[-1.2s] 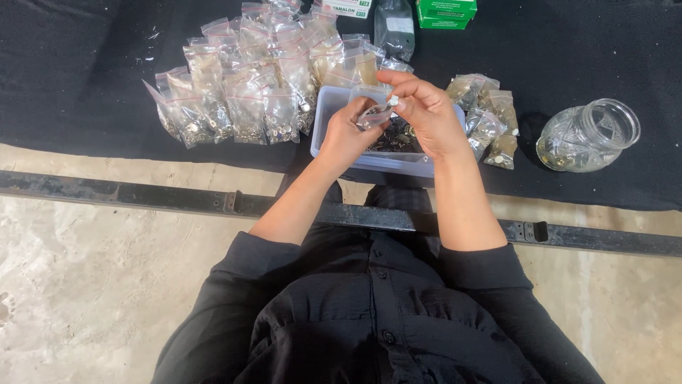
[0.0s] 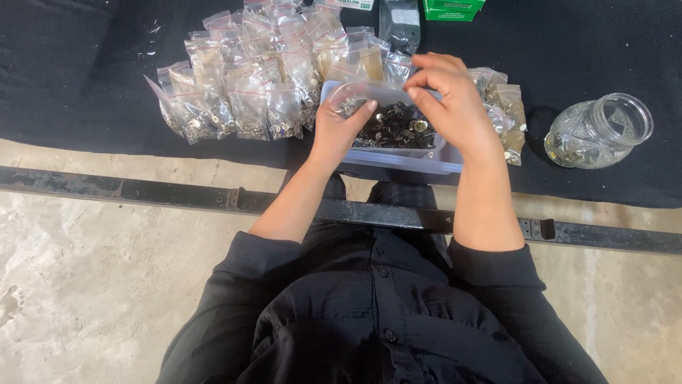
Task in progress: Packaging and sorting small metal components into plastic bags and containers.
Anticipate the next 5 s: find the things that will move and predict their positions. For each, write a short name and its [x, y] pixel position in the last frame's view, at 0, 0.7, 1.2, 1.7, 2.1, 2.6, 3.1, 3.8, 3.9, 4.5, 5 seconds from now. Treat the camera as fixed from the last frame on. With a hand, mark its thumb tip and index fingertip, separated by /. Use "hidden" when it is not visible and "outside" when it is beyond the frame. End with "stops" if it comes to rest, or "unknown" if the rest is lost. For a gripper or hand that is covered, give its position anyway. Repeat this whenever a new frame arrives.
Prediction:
small clear zip bag: [347, 103] [356, 103] [378, 114] [378, 115] [376, 117] [364, 120] [361, 103] [362, 102] [362, 103] [361, 104] [373, 111]
small metal fastener: hidden hidden [413, 90] [392, 108] hidden hidden hidden hidden hidden hidden hidden
left hand: [373, 103]/[370, 89] [376, 108]/[371, 91] [389, 125]/[380, 109] [392, 125]/[380, 117] [391, 124]/[380, 118] [388, 126]/[378, 127] [381, 109]/[359, 89] [381, 109]/[365, 90] [382, 109]/[373, 94] [381, 110]/[375, 96] [389, 121]/[377, 108]
right hand: [415, 90]/[406, 88] [404, 108]/[400, 108] [420, 92]/[410, 89] [396, 110]/[395, 102] [390, 114]/[396, 108] [370, 121]/[368, 125] [426, 124]/[416, 132] [413, 125]/[403, 116] [406, 125]/[401, 118] [396, 120]/[398, 123] [402, 115]/[406, 110]

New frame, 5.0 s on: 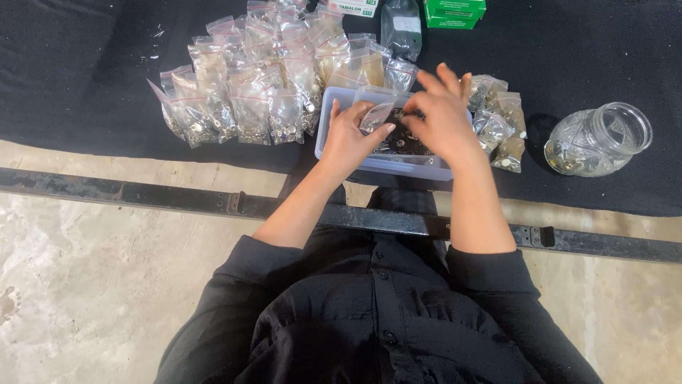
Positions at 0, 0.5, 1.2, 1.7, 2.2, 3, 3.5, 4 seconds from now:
small metal fastener: hidden hidden hidden hidden hidden hidden [422, 103] [401, 111]
left hand: [392, 126]/[379, 113] [398, 138]/[385, 121] [396, 136]/[388, 126] [400, 143]/[388, 113] [391, 126]/[389, 108] [381, 116]/[377, 99] [392, 133]/[380, 112] [394, 136]/[384, 115]
right hand: [404, 120]/[408, 116] [407, 122]/[404, 118] [398, 130]/[392, 116] [395, 115]/[392, 113] [420, 102]/[412, 90] [416, 127]/[419, 131] [420, 107]/[423, 99] [404, 116]/[401, 108]

